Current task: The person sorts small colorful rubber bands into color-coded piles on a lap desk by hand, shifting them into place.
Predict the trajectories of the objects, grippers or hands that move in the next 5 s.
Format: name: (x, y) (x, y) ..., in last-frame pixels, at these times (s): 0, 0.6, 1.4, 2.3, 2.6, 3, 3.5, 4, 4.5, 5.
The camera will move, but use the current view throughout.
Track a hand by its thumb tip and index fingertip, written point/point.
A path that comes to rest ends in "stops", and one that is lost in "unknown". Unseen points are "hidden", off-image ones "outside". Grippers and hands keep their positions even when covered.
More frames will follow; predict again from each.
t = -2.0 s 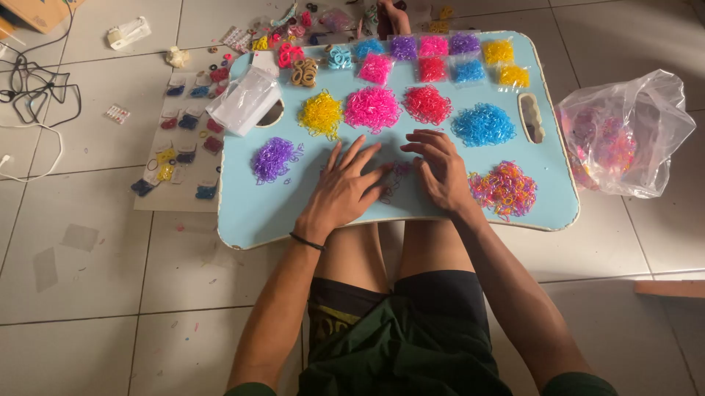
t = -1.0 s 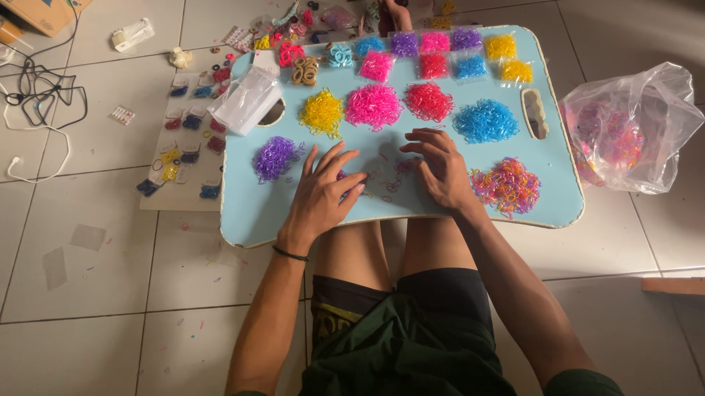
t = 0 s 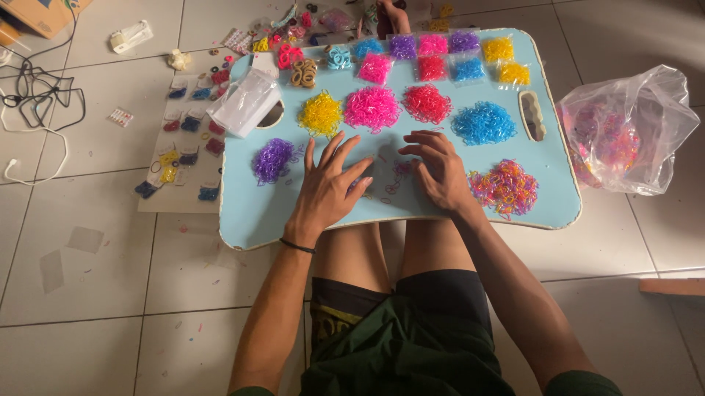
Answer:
left hand: (371, 179)/(370, 163) (334, 151)/(336, 137) (392, 196)/(393, 180) (365, 185)/(370, 169) (362, 185)/(366, 168) (361, 184)/(365, 170) (362, 185)/(366, 173) (362, 184)/(368, 171) (355, 181)/(352, 180) (358, 183)/(364, 171)
right hand: (415, 158)/(400, 152) (415, 158)/(399, 154) (417, 157)/(401, 150) (398, 178)/(384, 171) (397, 182)/(383, 172) (386, 196)/(373, 185) (403, 178)/(389, 174) (394, 185)/(378, 180) (392, 182)/(376, 172) (388, 200)/(374, 192)

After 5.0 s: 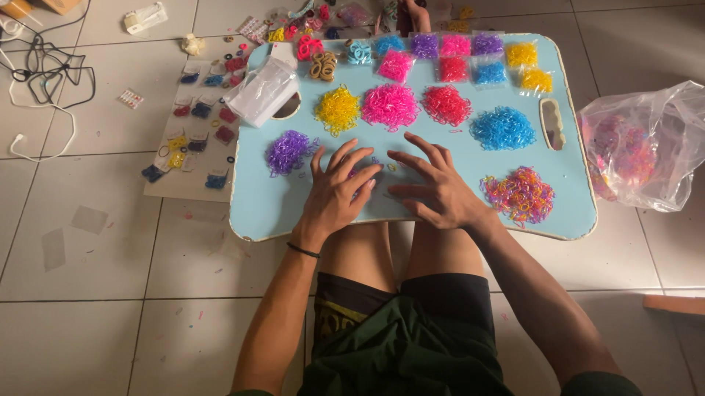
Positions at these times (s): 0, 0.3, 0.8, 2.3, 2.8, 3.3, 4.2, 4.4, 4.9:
left hand: (373, 181)/(380, 169) (373, 185)/(381, 175) (382, 194)/(389, 183) (383, 188)/(387, 169) (373, 168)/(372, 165) (368, 167)/(384, 162) (352, 142)/(363, 139) (347, 147)/(361, 141) (339, 144)/(357, 130)
right hand: (404, 201)/(390, 191) (406, 187)/(390, 168) (437, 163)/(418, 155) (418, 188)/(397, 167) (421, 177)/(402, 162) (415, 185)/(396, 176) (418, 183)/(401, 168) stops

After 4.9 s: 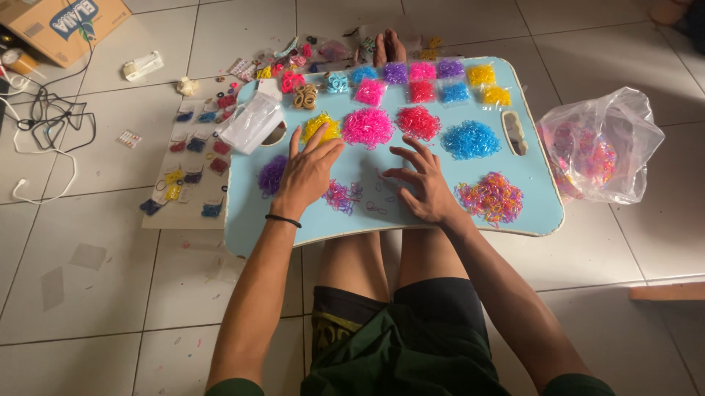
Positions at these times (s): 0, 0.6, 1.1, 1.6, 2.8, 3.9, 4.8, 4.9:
small bunch of pink and purple rubber bands: (342, 196) (342, 196) (350, 200) hidden hidden (381, 188) (333, 208) (332, 204)
left hand: (325, 161)/(341, 148) (324, 175)/(336, 167) (365, 196)/(357, 168) (397, 189)/(401, 184) (404, 207)/(408, 188) (385, 181)/(390, 163) (347, 201)/(356, 190) (348, 201)/(353, 184)
right hand: (397, 190)/(384, 176) (401, 182)/(389, 172) (407, 178)/(390, 164) (430, 164)/(414, 153) (425, 164)/(410, 154) (426, 163)/(407, 164) (440, 156)/(423, 156) (441, 156)/(426, 153)

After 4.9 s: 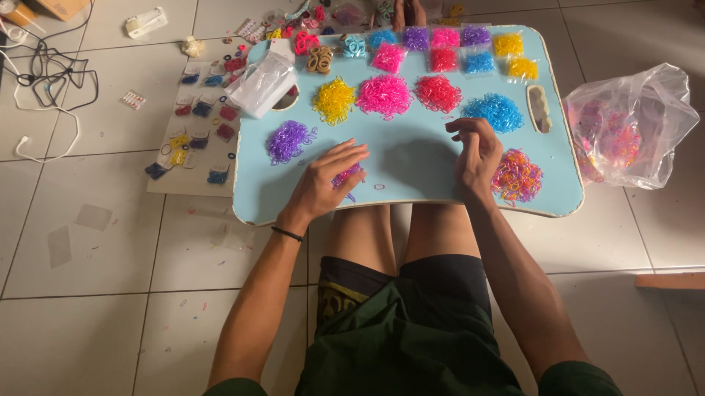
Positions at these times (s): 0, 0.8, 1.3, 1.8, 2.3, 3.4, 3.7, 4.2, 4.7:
small bunch of pink and purple rubber bands: (348, 176) (347, 177) (347, 180) (344, 174) (344, 174) (341, 174) (338, 174) stops
left hand: (364, 174)/(369, 157) (369, 189)/(372, 171) (372, 188)/(377, 178) (325, 146)/(335, 148) (320, 144)/(332, 150) (359, 173)/(362, 154) (363, 183)/(365, 179) (376, 158)/(380, 141) (492, 189)/(515, 161)
right hand: (465, 131)/(447, 126) (459, 133)/(443, 131) (441, 134)/(428, 123) (372, 136)/(355, 129) (367, 137)/(351, 132) (399, 135)/(383, 127) (392, 138)/(380, 132) (418, 130)/(405, 129) (539, 165)/(542, 145)

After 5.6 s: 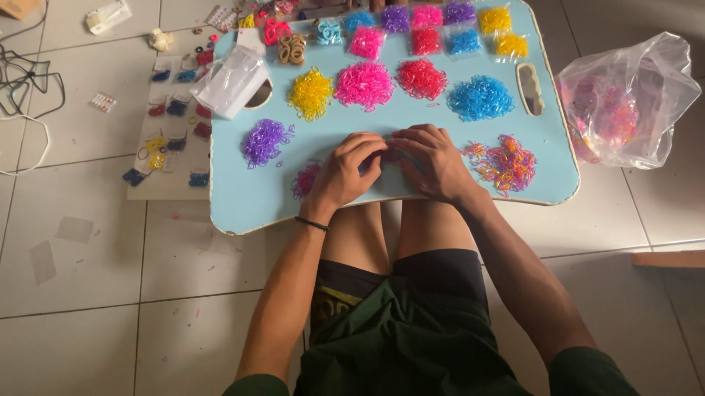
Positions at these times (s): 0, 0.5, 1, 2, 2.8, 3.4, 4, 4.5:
left hand: (376, 156)/(390, 146) (377, 159)/(388, 153) (373, 157)/(385, 151) (384, 160)/(392, 145) (370, 156)/(381, 150) (364, 156)/(378, 146) (360, 150)/(367, 151) (360, 151)/(369, 153)
right hand: (403, 160)/(392, 144) (421, 152)/(404, 144) (421, 155)/(405, 137) (437, 155)/(418, 157) (411, 159)/(393, 145) (410, 161)/(395, 156) (383, 170)/(382, 140) (379, 172)/(386, 138)

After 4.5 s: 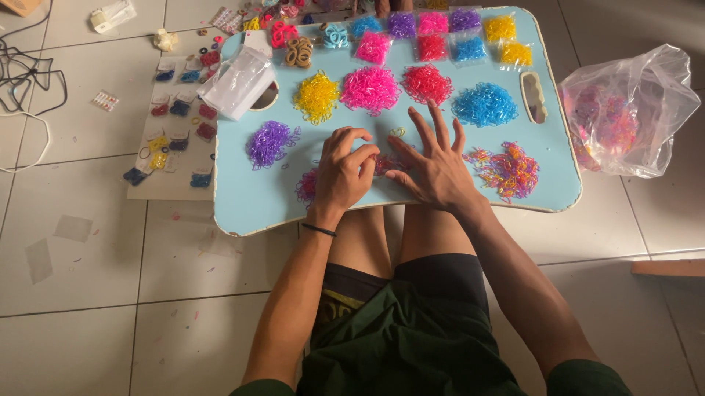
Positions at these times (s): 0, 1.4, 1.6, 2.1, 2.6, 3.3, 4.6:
left hand: (366, 154)/(374, 155) (361, 154)/(373, 149) (362, 157)/(375, 155) (361, 156)/(374, 151) (358, 147)/(364, 141) (350, 151)/(364, 150) (364, 155)/(376, 138)
right hand: (384, 175)/(392, 141) (382, 187)/(382, 154) (384, 181)/(394, 148) (384, 183)/(388, 148) (383, 185)/(392, 152) (379, 187)/(382, 144) (417, 144)/(413, 132)

